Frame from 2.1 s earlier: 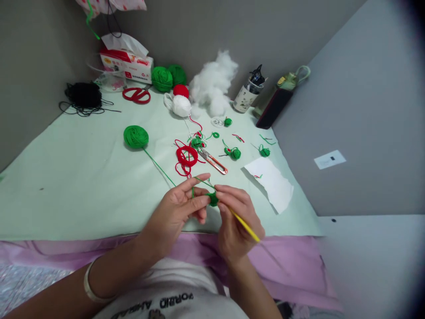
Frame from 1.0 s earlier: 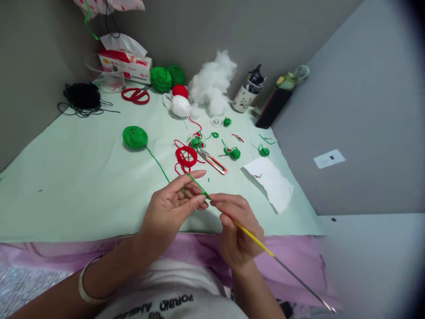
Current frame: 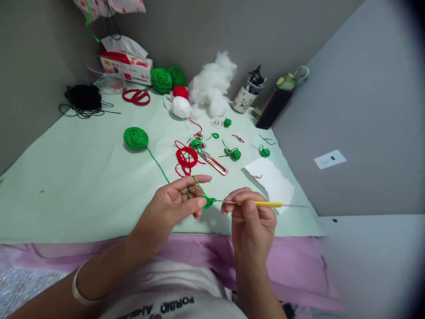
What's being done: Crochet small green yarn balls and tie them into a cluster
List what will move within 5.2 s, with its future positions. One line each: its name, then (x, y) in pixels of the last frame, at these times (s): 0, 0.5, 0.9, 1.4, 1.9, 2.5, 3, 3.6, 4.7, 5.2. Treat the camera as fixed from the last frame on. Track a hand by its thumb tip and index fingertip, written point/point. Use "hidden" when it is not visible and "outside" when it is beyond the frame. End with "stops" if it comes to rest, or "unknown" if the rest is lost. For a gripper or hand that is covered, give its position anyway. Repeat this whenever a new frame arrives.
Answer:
yellow-handled crochet hook: (262, 204) (232, 241) (255, 207) (264, 206) (251, 200) (253, 199) (255, 200) (260, 214) (222, 245) (254, 206)
left hand: (208, 199)/(210, 178) (214, 200)/(214, 178) (213, 196)/(216, 180) (211, 193)/(216, 184) (210, 197)/(209, 178) (207, 189)/(209, 179) (208, 193)/(208, 178) (206, 196)/(204, 179) (216, 202)/(208, 173) (212, 202)/(214, 180)
right hand: (245, 199)/(234, 202) (215, 207)/(208, 201) (234, 197)/(225, 197) (237, 197)/(228, 198) (233, 193)/(224, 194) (237, 192)/(228, 194) (238, 194)/(228, 197) (237, 202)/(223, 203) (206, 211)/(205, 203) (235, 201)/(224, 202)

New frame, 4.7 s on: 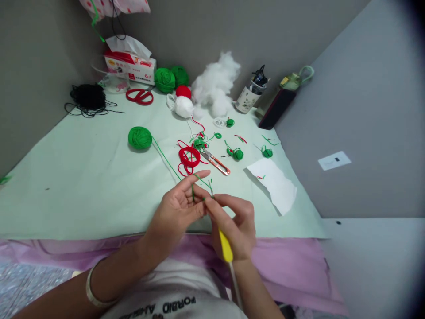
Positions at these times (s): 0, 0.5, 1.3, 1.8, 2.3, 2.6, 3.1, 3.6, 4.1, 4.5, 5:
yellow-handled crochet hook: (225, 245) (258, 207) (268, 215) (265, 241) (237, 260) (264, 230) (258, 208) (247, 194) (257, 196) (252, 197) (252, 199)
small green crochet piece: hidden (210, 204) (213, 202) (212, 200) (212, 202) (209, 202) (210, 201) (213, 210) (208, 211) (212, 201) (218, 200)
left hand: (219, 202)/(211, 173) (215, 202)/(217, 180) (209, 195)/(213, 183) (208, 198)/(212, 185) (214, 203)/(213, 176) (212, 197)/(213, 177) (218, 202)/(217, 179) (217, 214)/(225, 194) (215, 212)/(227, 190) (221, 206)/(213, 173) (220, 195)/(216, 175)
right hand: (208, 211)/(208, 203) (239, 201)/(227, 202) (245, 204)/(232, 202) (234, 219)/(220, 211) (213, 217)/(207, 211) (235, 213)/(224, 206) (235, 201)/(226, 201) (243, 189)/(234, 200) (249, 194)/(238, 202) (236, 191)/(225, 193) (230, 193)/(222, 191)

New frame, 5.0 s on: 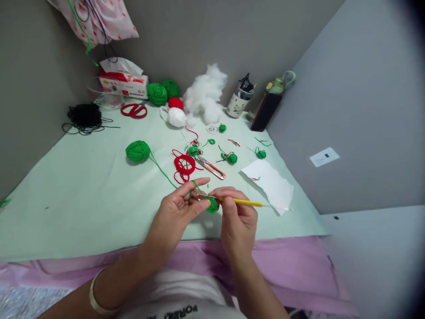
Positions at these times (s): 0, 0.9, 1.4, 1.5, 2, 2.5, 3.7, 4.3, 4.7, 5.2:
yellow-handled crochet hook: (244, 202) (248, 202) (251, 215) (252, 203) (241, 205) (254, 204) (223, 160) (161, 139) (167, 154) (178, 160)
small green crochet piece: (212, 206) (209, 211) (202, 207) (203, 204) (209, 209) (204, 207) (198, 181) (179, 157) (180, 160) (187, 165)
orange metal thread snips: (211, 167) (211, 167) (211, 167) (211, 167) (211, 167) (211, 167) hidden (210, 157) (201, 166) (198, 166)
left hand: (213, 200)/(209, 180) (208, 203)/(210, 184) (206, 197)/(210, 186) (206, 197)/(205, 179) (211, 202)/(210, 182) (207, 196)/(207, 180) (203, 165)/(193, 165) (173, 147)/(167, 145) (176, 152)/(166, 150) (183, 154)/(174, 155)
right hand: (223, 197)/(214, 197) (232, 196)/(222, 198) (227, 204)/(218, 201) (229, 200)/(217, 200) (221, 197)/(212, 197) (231, 199)/(222, 199) (209, 173)/(204, 158) (222, 160)/(215, 166) (210, 164)/(200, 179) (209, 164)/(201, 181)

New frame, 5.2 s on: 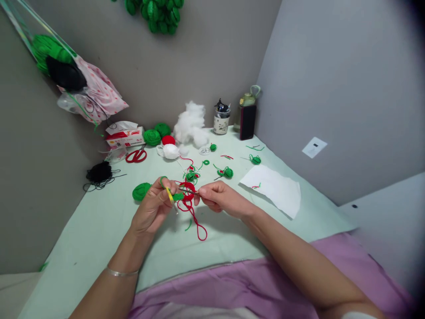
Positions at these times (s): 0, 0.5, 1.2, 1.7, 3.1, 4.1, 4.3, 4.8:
yellow-handled crochet hook: (169, 194) (208, 192) (243, 233) (248, 216) (222, 213) (246, 166) (238, 169) (220, 168)
small green crochet piece: (178, 197) (190, 211) (201, 240) (189, 227) (188, 229) (227, 184) (217, 181) (190, 195)
orange metal thread snips: (195, 191) (207, 194) stops
left hand: (170, 190)/(167, 191) (191, 196)/(188, 196) (204, 222)/(190, 188) (195, 210)/(200, 195) (194, 208)/(190, 184) (231, 176)/(227, 171) (220, 177)/(217, 171) (188, 181)/(194, 175)
right hand: (198, 190)/(197, 206) (197, 208)/(192, 183) (214, 230)/(203, 233) (222, 210)/(209, 209) (201, 213)/(186, 208) (234, 172)/(227, 169) (226, 174)/(219, 171) (210, 173)/(200, 172)

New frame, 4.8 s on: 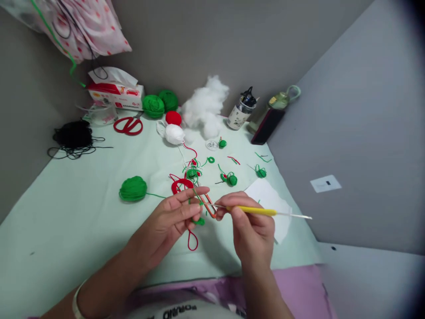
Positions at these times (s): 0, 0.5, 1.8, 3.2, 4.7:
yellow-handled crochet hook: (254, 210) (240, 223) (246, 205) (251, 202) (245, 212)
small green crochet piece: (200, 221) (194, 219) (194, 224) (189, 227) (198, 221)
left hand: (203, 205)/(207, 191) (202, 200)/(201, 183) (211, 201)/(206, 180) (204, 197)/(206, 184) (210, 202)/(205, 179)
right hand: (235, 206)/(225, 204) (217, 211)/(208, 203) (229, 202)/(223, 199) (234, 198)/(228, 196) (221, 206)/(213, 201)

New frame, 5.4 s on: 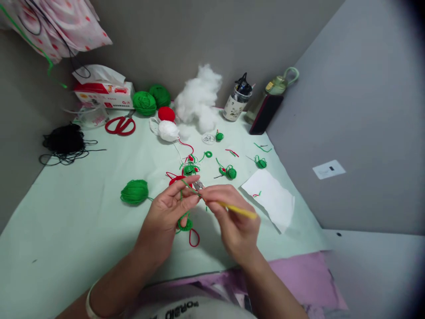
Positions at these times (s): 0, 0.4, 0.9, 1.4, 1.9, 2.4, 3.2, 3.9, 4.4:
yellow-handled crochet hook: (238, 210) (243, 195) (238, 197) (248, 205) (254, 196) (260, 182) (310, 177) (261, 178) (257, 179)
small green crochet piece: (185, 225) (187, 220) (194, 219) (195, 208) (195, 209) (209, 196) (290, 215) (246, 211) (224, 212)
green yarn ball: (135, 192) (135, 192) (135, 192) (135, 192) (135, 192) (135, 192) (123, 180) (147, 116) (147, 116)
left hand: (200, 194)/(198, 178) (201, 194)/(196, 175) (201, 199)/(199, 178) (200, 193)/(201, 180) (199, 195)/(199, 179) (188, 193)/(191, 180) (130, 184)/(129, 161) (162, 200)/(169, 184) (223, 217)/(215, 216)
right hand: (209, 204)/(198, 199) (223, 197)/(213, 195) (220, 197)/(213, 194) (224, 199)/(215, 193) (232, 193)/(224, 192) (253, 178)/(248, 178) (317, 177)/(320, 173) (264, 176)/(263, 173) (253, 173)/(255, 173)

